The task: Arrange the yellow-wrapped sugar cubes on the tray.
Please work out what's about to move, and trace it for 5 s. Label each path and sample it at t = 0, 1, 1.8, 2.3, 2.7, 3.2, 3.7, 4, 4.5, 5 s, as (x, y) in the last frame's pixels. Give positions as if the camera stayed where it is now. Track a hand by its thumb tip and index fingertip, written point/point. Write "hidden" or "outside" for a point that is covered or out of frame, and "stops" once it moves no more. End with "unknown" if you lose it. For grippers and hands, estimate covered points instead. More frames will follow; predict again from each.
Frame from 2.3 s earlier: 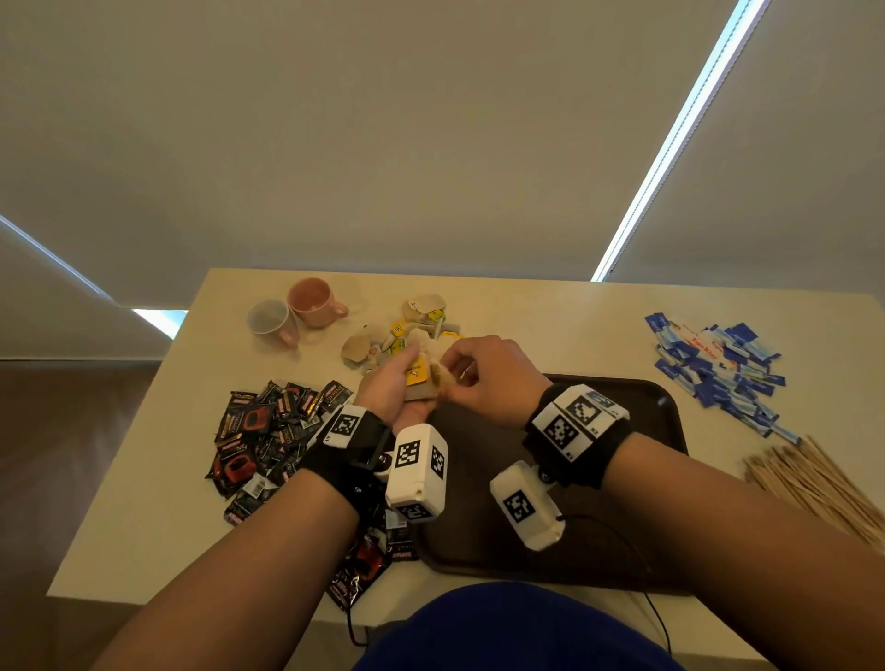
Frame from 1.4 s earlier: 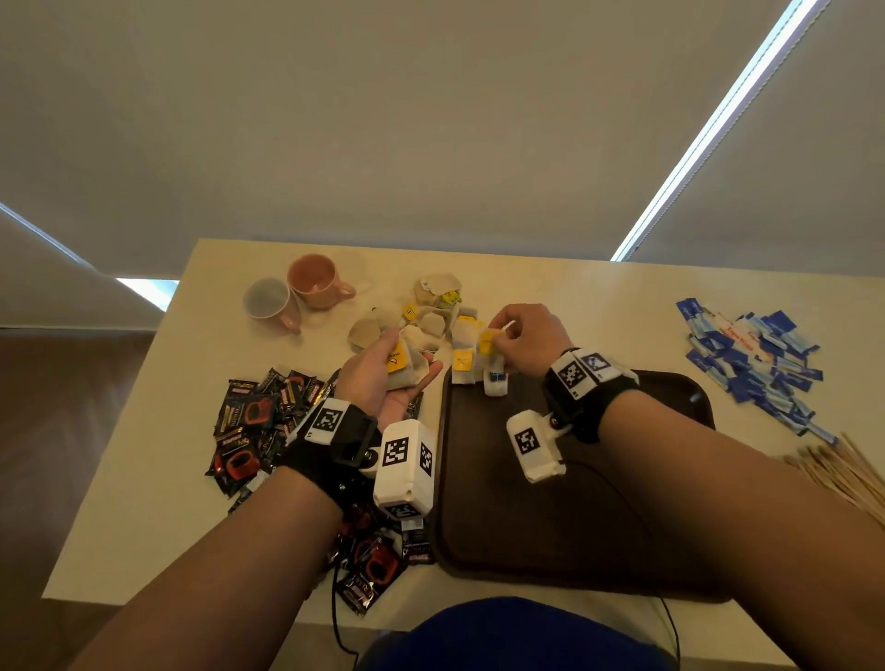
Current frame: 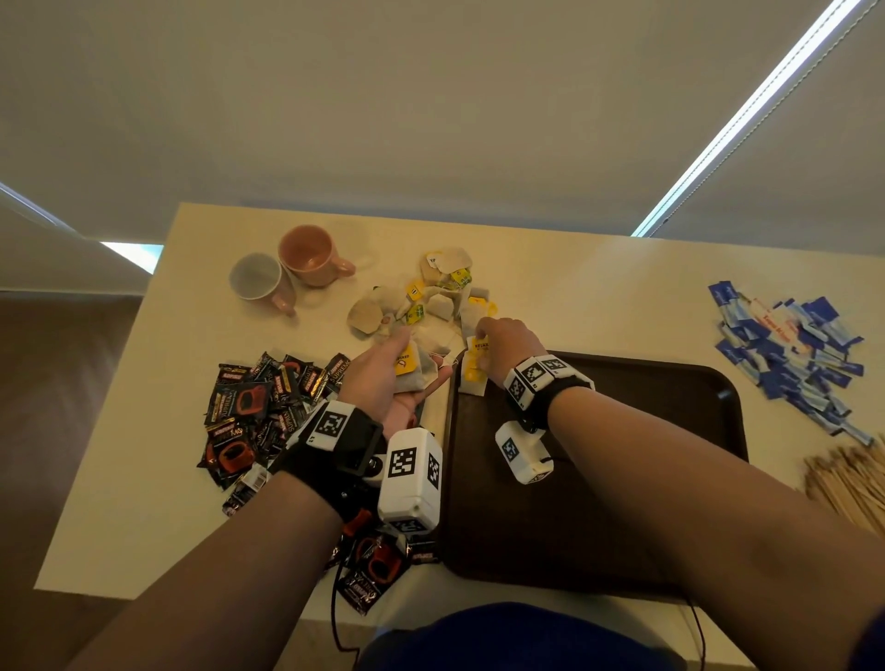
tea bag with yellow tag: (474, 361) (476, 370) hidden hidden hidden (494, 373) stops
tea bag with yellow tag: (407, 365) (418, 367) (468, 377) (483, 379) (513, 344) (518, 339) (521, 377) (510, 400) (465, 397) (469, 383)
tea bag with green tag: hidden hidden hidden hidden (468, 372) (441, 345) (434, 328) (444, 313) (448, 299) (435, 304)
left hand: (411, 328)/(421, 335) (424, 332)/(431, 338) (448, 331)/(490, 342) (457, 343)/(493, 345) (454, 358)/(460, 350) (422, 335)/(419, 323) (413, 319)/(412, 306) (419, 301)/(424, 289) (422, 283)/(429, 273) (409, 287)/(415, 278)
right hand: (486, 353)/(481, 339) (476, 344)/(485, 338) (467, 379)/(464, 348) (501, 373)/(512, 366) (524, 334)/(530, 325) (529, 332)/(524, 324) (524, 371)/(516, 348) (507, 392)/(505, 382) (471, 384)/(469, 388) (475, 370)/(479, 368)

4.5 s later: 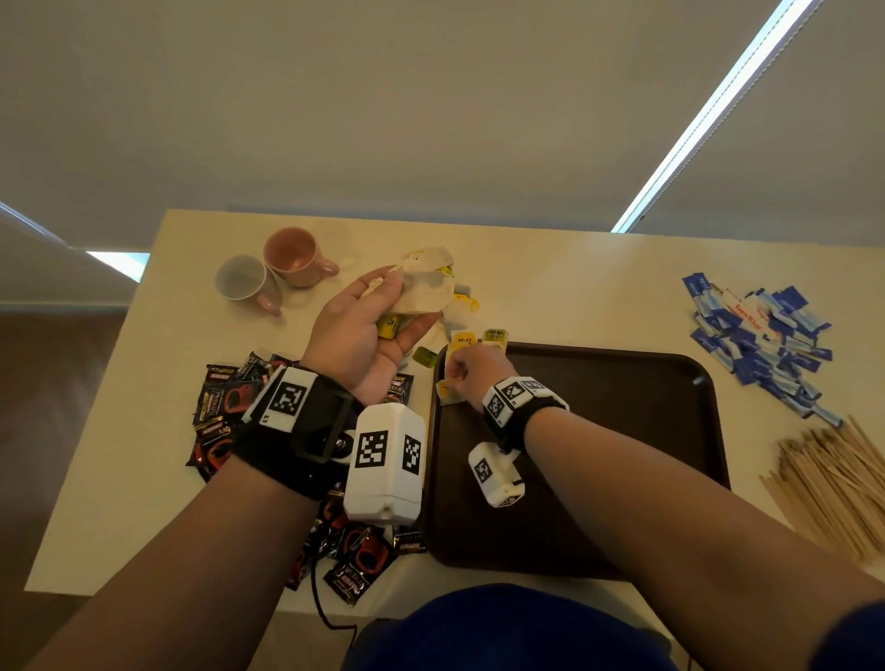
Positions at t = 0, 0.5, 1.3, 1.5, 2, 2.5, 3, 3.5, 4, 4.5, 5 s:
tea bag with yellow tag: (448, 390) (451, 376) (456, 373) (458, 371) (456, 370) (456, 370) (460, 379) stops
tea bag with green tag: (422, 291) (411, 296) (420, 312) (416, 315) (413, 312) (416, 312) (430, 322) (461, 349) (538, 337) (508, 369) (515, 377)
tea bag with yellow tag: hidden hidden hidden hidden hidden hidden hidden hidden (466, 379) (475, 406) (472, 413)
left hand: (396, 275)/(403, 266) (385, 280)/(391, 271) (395, 298)/(398, 289) (391, 301)/(397, 292) (390, 299)/(396, 290) (390, 296)/(396, 290) (406, 305)/(415, 296) (438, 333)/(460, 327) (465, 342)/(464, 356) (502, 349)/(502, 355) (509, 360)/(516, 362)
right hand: (453, 377)/(451, 381) (457, 363)/(461, 361) (491, 368)/(491, 365) (460, 394)/(450, 378) (460, 392)/(446, 378) (462, 395)/(453, 378) (479, 313)/(471, 307) (499, 335)/(488, 332) (573, 305)/(562, 300) (531, 358)/(531, 351) (540, 347)/(536, 348)

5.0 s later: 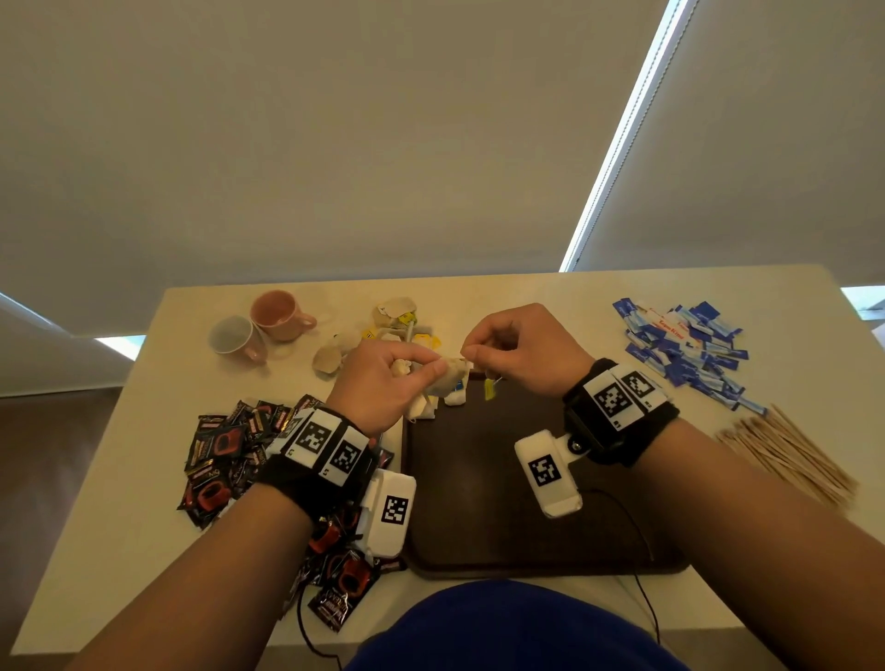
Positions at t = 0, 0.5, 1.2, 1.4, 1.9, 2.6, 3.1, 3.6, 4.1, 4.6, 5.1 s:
tea bag with green tag: (449, 374) (449, 360) (450, 328) (453, 317) (453, 318) (453, 370) stops
tea bag with yellow tag: (418, 405) (415, 385) (412, 355) (416, 351) (412, 351) (418, 404) (412, 394) (414, 404) stops
left hand: (443, 361)/(447, 360) (446, 353)/(442, 345) (434, 309)/(437, 308) (436, 302)/(440, 301) (434, 300)/(438, 302) (441, 363)/(447, 363) (433, 350)/(437, 353) (445, 353)/(449, 359) (433, 352)/(442, 361) (435, 354)/(443, 366) (438, 356)/(446, 373)
right hand: (466, 347)/(464, 349) (459, 343)/(455, 353) (447, 379)/(440, 389) (442, 386)/(433, 396) (456, 391)/(446, 384) (453, 316)/(447, 305) (463, 369)/(456, 339) (463, 364)/(457, 360) (463, 354)/(468, 353) (457, 352)/(462, 352) (452, 352)/(460, 352)

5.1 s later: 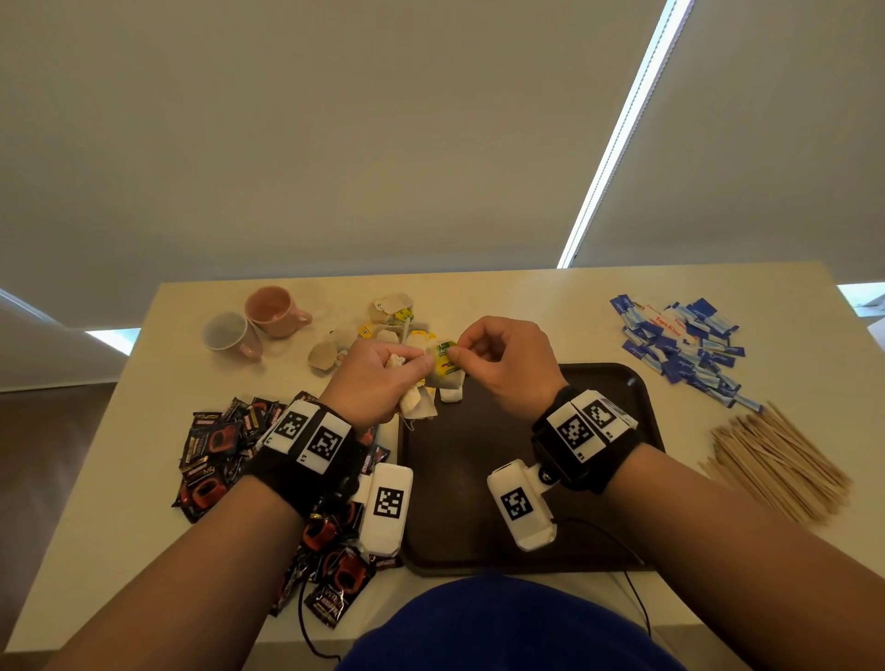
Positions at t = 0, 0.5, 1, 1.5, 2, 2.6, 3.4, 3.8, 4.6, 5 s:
tea bag with green tag: (445, 365) (447, 363) (446, 364) (446, 362) (443, 365) (445, 363) (437, 380) (435, 383) (460, 379) (461, 378)
tea bag with blue tag: (449, 393) (449, 393) (449, 393) (449, 393) (449, 393) (449, 393) (449, 393) (453, 386) (487, 384) (483, 377)
tea bag with yellow tag: (412, 400) (414, 402) (415, 403) (416, 402) (416, 403) (417, 404) (415, 403) (411, 408) (441, 401) (440, 399)
left hand: (434, 354)/(442, 372) (434, 361)/(440, 382) (433, 363)/(441, 380) (433, 363)/(438, 383) (435, 364)/(445, 380) (439, 365)/(441, 365) (430, 373)/(429, 373) (427, 378)/(426, 378) (458, 374)/(455, 375) (456, 371)/(455, 373)
right hand: (448, 350)/(456, 350) (453, 349)/(461, 349) (450, 353)/(458, 352) (454, 351)/(461, 353) (445, 359)/(454, 342) (443, 345)/(443, 343) (460, 355)/(458, 358) (455, 372)/(447, 360) (496, 369)/(491, 369) (489, 359)/(485, 360)

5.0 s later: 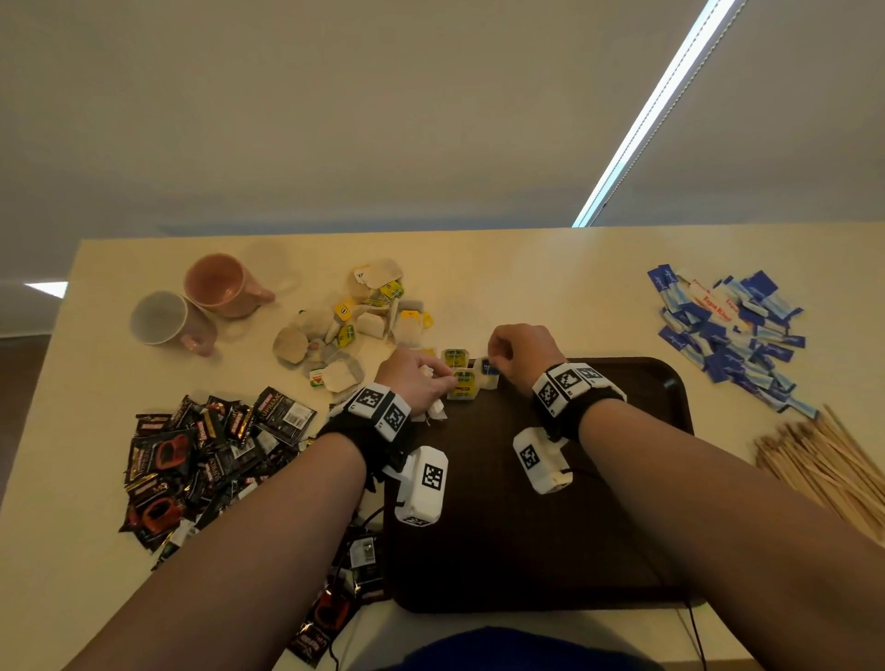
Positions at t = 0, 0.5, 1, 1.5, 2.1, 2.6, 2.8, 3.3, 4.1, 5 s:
tea bag with green tag: hidden hidden hidden hidden (417, 396) (446, 403) (459, 389) (478, 359) (456, 372) (440, 375)
tea bag with yellow tag: (436, 410) (426, 414) (420, 414) (403, 411) (392, 413) (388, 428) (387, 444) (373, 459) hidden hidden
left hand: (457, 375)/(455, 376) (445, 382)/(443, 383) (441, 379)/(436, 379) (414, 370)/(410, 386) (400, 405)/(414, 376) (394, 422)/(406, 393) (389, 425)/(404, 407) (389, 421)/(391, 427) (429, 365)/(435, 363) (420, 335)/(412, 343)
right hand: (497, 354)/(492, 354) (466, 368)/(463, 361) (463, 386)/(460, 388) (454, 373)/(462, 380) (415, 421)/(421, 407) (458, 396)/(460, 401) (474, 381)/(472, 386) (490, 350)/(489, 361) (435, 394)/(425, 365) (450, 378)/(440, 359)

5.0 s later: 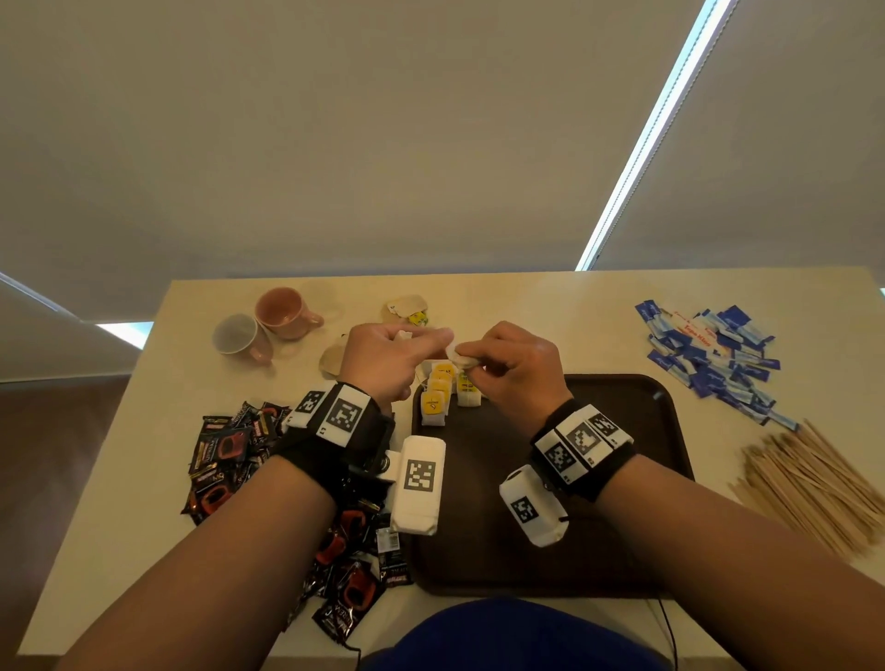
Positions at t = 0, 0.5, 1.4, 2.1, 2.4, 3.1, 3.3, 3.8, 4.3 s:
tea bag with green tag: (460, 356) (453, 344) (458, 314) (468, 395) (469, 392) (465, 385) (465, 385) (481, 378) (470, 402)
left hand: (446, 321)/(439, 332) (446, 331)/(448, 322) (438, 291)/(440, 295) (455, 372)/(457, 373) (461, 364)/(463, 368) (456, 358)/(460, 355) (457, 355)/(461, 356) (436, 348)/(433, 367) (424, 341)/(432, 368)
right hand: (468, 361)/(460, 345) (464, 334)/(449, 329) (460, 414)/(437, 400) (469, 333)/(459, 314) (468, 356)/(455, 358) (473, 371)/(476, 360) (470, 365)/(477, 368) (488, 367)/(487, 369) (478, 387)/(478, 391)

